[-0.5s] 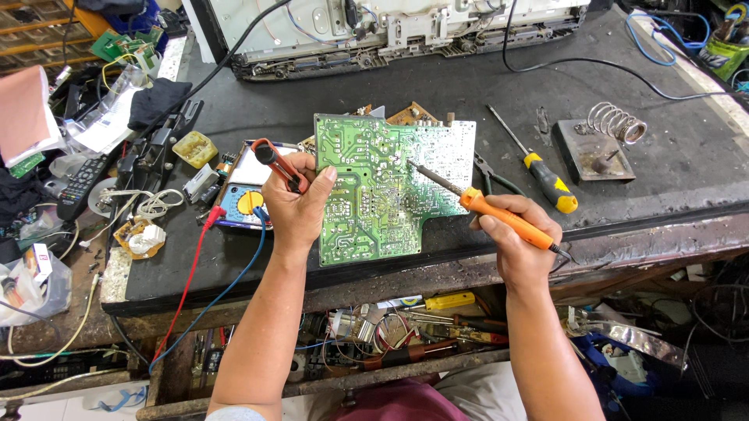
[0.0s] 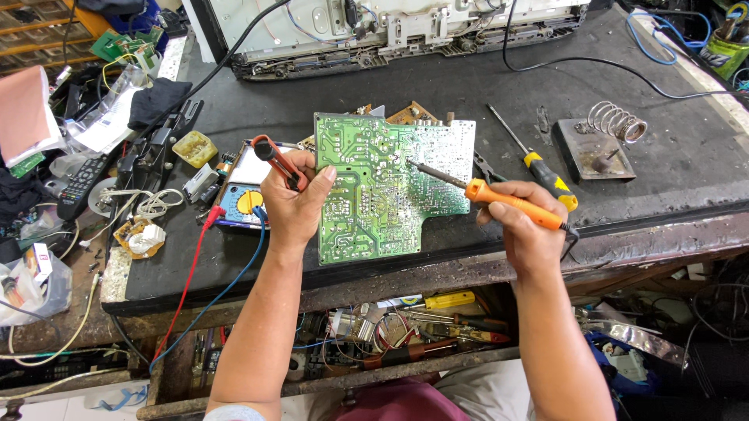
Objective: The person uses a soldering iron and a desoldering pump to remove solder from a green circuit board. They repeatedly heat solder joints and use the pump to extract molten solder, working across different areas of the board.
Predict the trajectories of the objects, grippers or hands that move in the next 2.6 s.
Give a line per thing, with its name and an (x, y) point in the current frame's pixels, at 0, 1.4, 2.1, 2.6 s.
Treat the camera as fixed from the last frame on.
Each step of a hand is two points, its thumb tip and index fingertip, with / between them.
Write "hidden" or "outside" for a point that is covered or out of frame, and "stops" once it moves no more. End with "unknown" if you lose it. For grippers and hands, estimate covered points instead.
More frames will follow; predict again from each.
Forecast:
orange soldering iron: (491, 198) (471, 198) (460, 195) (462, 195)
red desoldering pump: (280, 164) (256, 123) (277, 129) (279, 133)
left hand: (332, 168)/(320, 168) (292, 134)/(281, 122) (305, 143)/(296, 123) (303, 148)/(301, 134)
right hand: (492, 206)/(495, 188) (457, 209)/(463, 186) (450, 209)/(446, 192) (449, 202)/(452, 182)

